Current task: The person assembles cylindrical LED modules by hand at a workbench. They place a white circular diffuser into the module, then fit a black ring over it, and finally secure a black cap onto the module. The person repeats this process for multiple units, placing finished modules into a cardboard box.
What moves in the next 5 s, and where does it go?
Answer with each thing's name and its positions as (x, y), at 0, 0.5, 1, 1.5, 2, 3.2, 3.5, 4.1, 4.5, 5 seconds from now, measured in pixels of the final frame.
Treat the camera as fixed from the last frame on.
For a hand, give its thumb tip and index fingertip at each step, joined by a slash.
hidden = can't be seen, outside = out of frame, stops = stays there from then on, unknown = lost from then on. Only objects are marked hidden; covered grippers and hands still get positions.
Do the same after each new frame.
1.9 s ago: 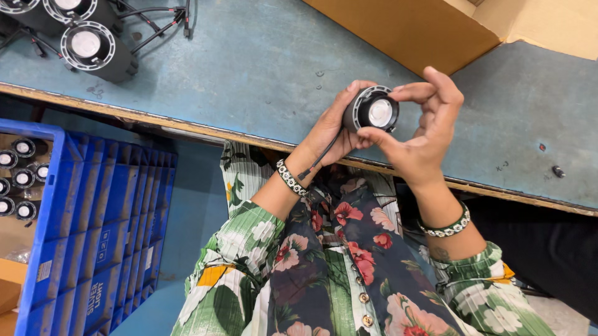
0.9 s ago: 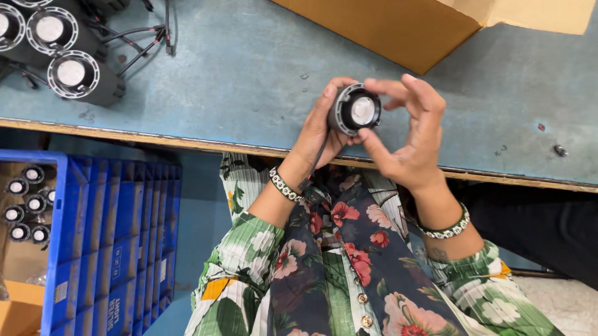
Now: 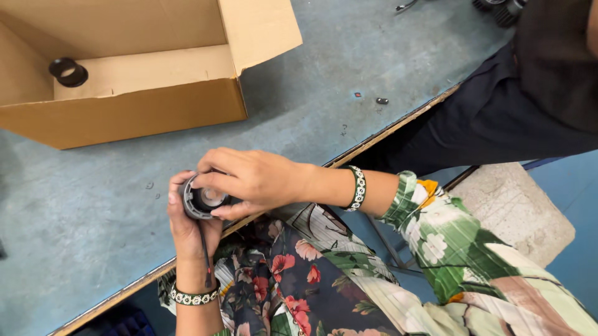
grey cylindrical LED module with black ring and wire: (206, 196) (202, 190) (207, 180) (196, 185) (200, 183) (213, 179) (212, 175) (218, 180) (217, 181) (211, 177)
left hand: (166, 194)/(189, 174) (161, 191)/(183, 173) (177, 177)/(197, 163) (166, 177)/(190, 163) (170, 174)/(195, 159) (182, 172)/(207, 160) (180, 170)/(206, 158) (180, 176)/(207, 162) (185, 174)/(199, 162) (177, 169)/(206, 157)
right hand: (218, 217)/(200, 184) (214, 210)/(203, 167) (209, 190)/(213, 160) (207, 193)/(184, 170) (214, 196)/(175, 176) (209, 189)/(221, 157) (209, 189)/(223, 156) (223, 196)/(227, 163) (220, 191)/(221, 157) (214, 187)/(218, 156)

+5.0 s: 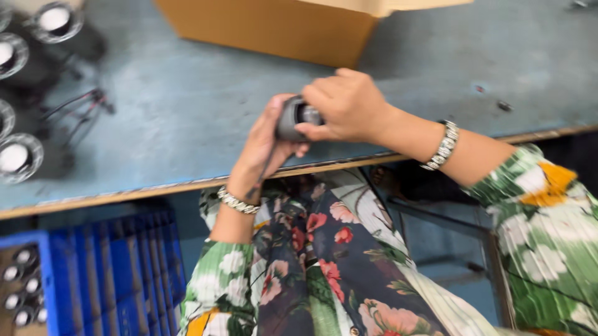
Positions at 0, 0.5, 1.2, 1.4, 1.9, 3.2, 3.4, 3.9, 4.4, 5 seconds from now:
grey cylindrical LED module with black ring and wire: (298, 119) (290, 118) (285, 115) (281, 119) (277, 117) (277, 120) (281, 111) (265, 121) (267, 116) (269, 116)
left hand: (272, 99)/(298, 99) (266, 100)/(294, 97) (261, 103)/(280, 97) (253, 100)/(279, 97) (252, 103)/(272, 97) (243, 104)/(266, 101) (256, 98)/(269, 90) (234, 103)/(256, 98) (235, 100)/(254, 97) (240, 108)/(254, 97)
right hand: (299, 128)/(314, 101) (298, 133)/(315, 98) (293, 125)/(308, 96) (290, 131)/(309, 104) (288, 132)/(300, 99) (288, 133)/(303, 108) (292, 106)/(293, 100) (280, 141)/(287, 111) (283, 137)/(291, 100) (280, 112)/(293, 107)

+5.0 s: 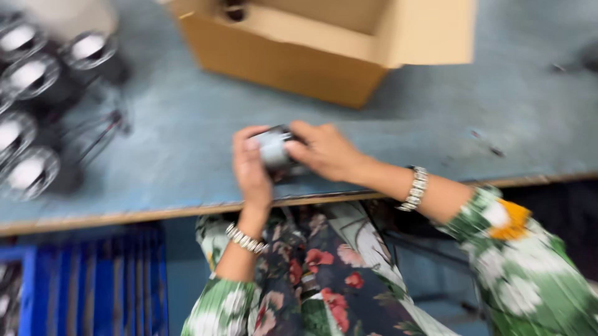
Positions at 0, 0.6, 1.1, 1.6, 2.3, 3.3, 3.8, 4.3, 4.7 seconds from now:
grey cylindrical LED module with black ring and wire: (277, 149) (280, 144) (277, 149) (278, 142) (277, 143) (281, 147) (282, 149) (276, 131) (282, 139)
left hand: (250, 142)/(264, 131) (250, 134)/(270, 125) (248, 132)/(274, 129) (246, 128)/(269, 123) (245, 130)/(270, 122) (250, 123)/(278, 123) (251, 128)/(278, 129) (243, 120)/(267, 112) (251, 119)/(279, 118)
right hand: (287, 147)/(299, 141) (291, 145)/(303, 135) (291, 163)/(302, 134) (293, 150)/(314, 143) outside (294, 162)/(307, 127) (289, 173)/(304, 140) (283, 137)/(304, 123) (283, 155)/(307, 127)

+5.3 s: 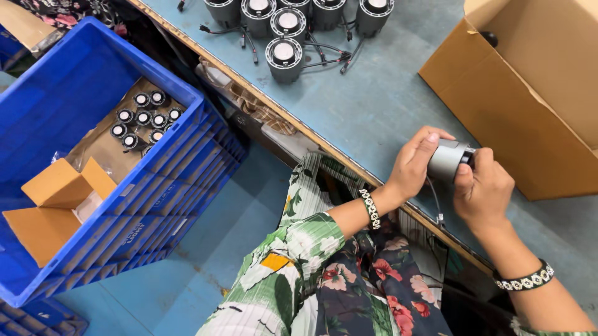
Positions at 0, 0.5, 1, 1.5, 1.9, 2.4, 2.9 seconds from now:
grey cylindrical LED module with black ring and wire: (450, 161) (438, 150) (432, 143) (427, 146) (444, 145) (424, 161) (428, 170)
left hand: (431, 136)/(449, 141) (426, 126)/(439, 132) (415, 111)/(432, 127) (409, 115)/(422, 124) (416, 128)/(432, 121) (412, 131)/(425, 143) (411, 144)/(426, 149)
right hand: (459, 164)/(472, 167) (431, 169)/(466, 151) (441, 159)/(463, 143) (438, 160)/(455, 145) (458, 164)/(482, 142) (430, 172)/(457, 158) (437, 179)/(456, 170)

